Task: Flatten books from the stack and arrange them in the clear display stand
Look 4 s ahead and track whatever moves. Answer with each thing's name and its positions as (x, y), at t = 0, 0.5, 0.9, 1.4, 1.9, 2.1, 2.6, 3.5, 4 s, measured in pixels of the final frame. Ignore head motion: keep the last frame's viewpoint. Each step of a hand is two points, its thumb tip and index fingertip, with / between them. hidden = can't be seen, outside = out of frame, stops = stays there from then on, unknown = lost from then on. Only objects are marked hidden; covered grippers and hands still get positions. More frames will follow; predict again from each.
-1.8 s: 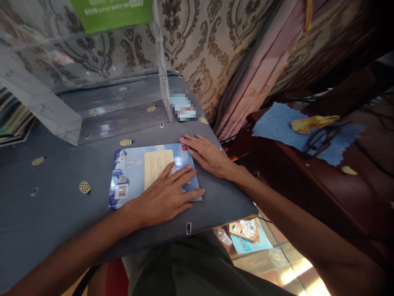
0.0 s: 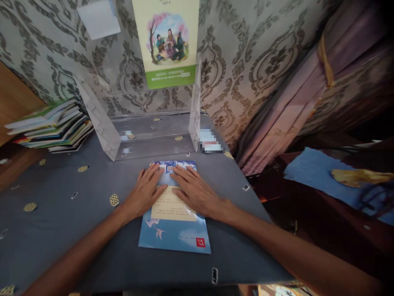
left hand: (164, 185)/(165, 171) (165, 179)/(167, 171) (181, 168)/(189, 161) (182, 165)/(189, 155) (184, 164)/(188, 153) (184, 164)/(188, 152) (184, 165)/(186, 151) (191, 177)/(197, 173) (195, 191)/(201, 182)
right hand: (174, 189)/(167, 177) (190, 170)/(182, 166) (203, 158)/(196, 153) (204, 157)/(199, 149) (205, 156)/(200, 150) (206, 156)/(200, 149) (206, 156)/(198, 148) (201, 162)/(192, 156) (201, 164)/(191, 159)

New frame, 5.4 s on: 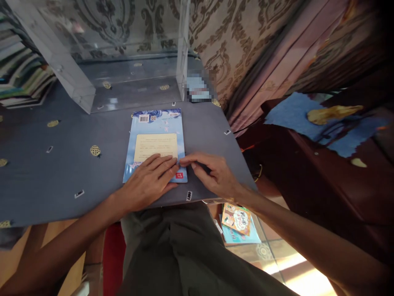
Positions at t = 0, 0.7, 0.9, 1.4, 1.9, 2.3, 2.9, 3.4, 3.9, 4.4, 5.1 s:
blue fairy-tale paperback book: (156, 146) (156, 146) (155, 147) (155, 149) (154, 150) (154, 149) (154, 149) (154, 149) (154, 149) (156, 149) (161, 206)
left hand: (177, 182)/(180, 167) (176, 186)/(178, 171) (176, 185)/(177, 171) (176, 187)/(178, 170) (176, 186)/(178, 170) (175, 195)/(183, 180) (176, 200)/(181, 188) (165, 203)/(168, 189) (140, 192)/(146, 185) (134, 158)/(135, 143) (130, 256)/(133, 206)
right hand: (193, 163)/(179, 164) (181, 185)/(175, 176) (181, 186)/(175, 178) (182, 183)/(176, 180) (182, 182)/(178, 182) (186, 174)/(182, 181) (190, 190)/(177, 183) (190, 193)/(174, 186) (186, 187)/(175, 176) (173, 132)/(167, 121) (194, 199)/(174, 181)

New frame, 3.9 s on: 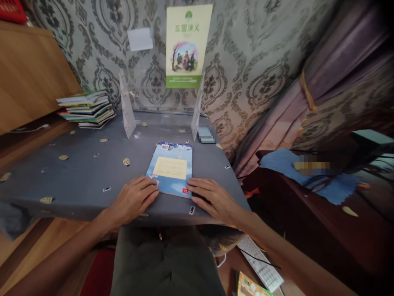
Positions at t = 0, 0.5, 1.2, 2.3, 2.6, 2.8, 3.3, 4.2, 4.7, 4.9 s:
blue fairy-tale paperback book: (171, 168) (170, 169) (167, 216) (145, 217) (150, 162) (154, 157) (177, 165) stops
left hand: (156, 192)/(159, 190) (155, 170)/(157, 160) (129, 260)/(149, 201) (139, 215)/(152, 196) (141, 180)/(148, 186) (143, 167)/(146, 173) (157, 157)/(154, 155) (159, 148)/(162, 145) stops
right hand: (192, 198)/(183, 189) (186, 159)/(182, 151) (196, 221)/(182, 193) (173, 206)/(182, 194) (153, 139)/(166, 146) (154, 131)/(171, 141) (186, 153)/(191, 163) (189, 156)/(189, 156) (177, 149)/(175, 148) (163, 152)/(159, 147)

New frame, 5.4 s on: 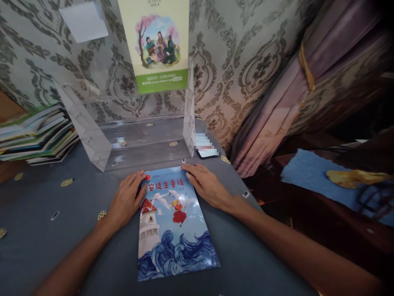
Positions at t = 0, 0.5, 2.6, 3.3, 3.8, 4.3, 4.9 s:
left hand: (146, 186)/(148, 178) (146, 185)/(148, 178) (197, 271)/(218, 268) (202, 274)/(215, 268) (170, 230)/(174, 215) (151, 210)/(149, 189) unknown

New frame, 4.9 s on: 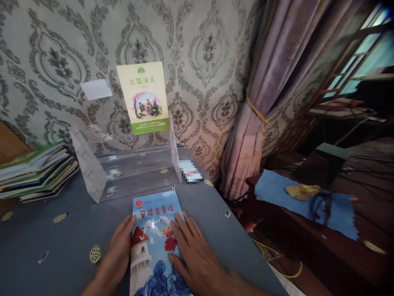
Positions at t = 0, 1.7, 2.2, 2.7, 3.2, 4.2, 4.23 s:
blue fairy-tale paperback book: (159, 245) (160, 239) (164, 219) (159, 202) (160, 198) stops
right hand: (173, 256)/(168, 224) (180, 233)/(176, 210) (182, 188)/(178, 184) (185, 195)/(179, 185) (182, 201)/(180, 189) (178, 200)/(179, 189) (178, 199)/(179, 189)

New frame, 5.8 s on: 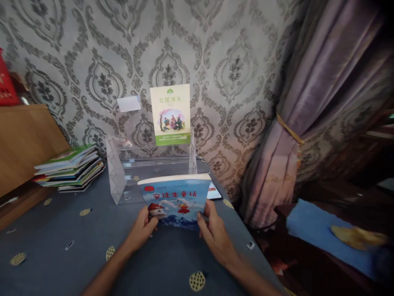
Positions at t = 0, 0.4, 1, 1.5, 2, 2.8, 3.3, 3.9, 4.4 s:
blue fairy-tale paperback book: (176, 205) (173, 203) (177, 202) (177, 200) (176, 194) (176, 176) (176, 160) (176, 141) (172, 142)
left hand: (160, 215)/(159, 213) (159, 216)/(156, 215) (160, 216)/(159, 211) (160, 209)/(157, 198) (160, 201)/(156, 192) (160, 185)/(156, 176) (158, 171)/(155, 163) (156, 149)/(151, 143) (155, 152)/(153, 152)
right hand: (198, 212)/(194, 200) (198, 213)/(194, 200) (197, 210)/(195, 198) (198, 206)/(194, 202) (195, 197)/(191, 192) (196, 179)/(191, 174) (196, 164)/(191, 158) (195, 142)/(189, 140) (193, 145)/(190, 134)

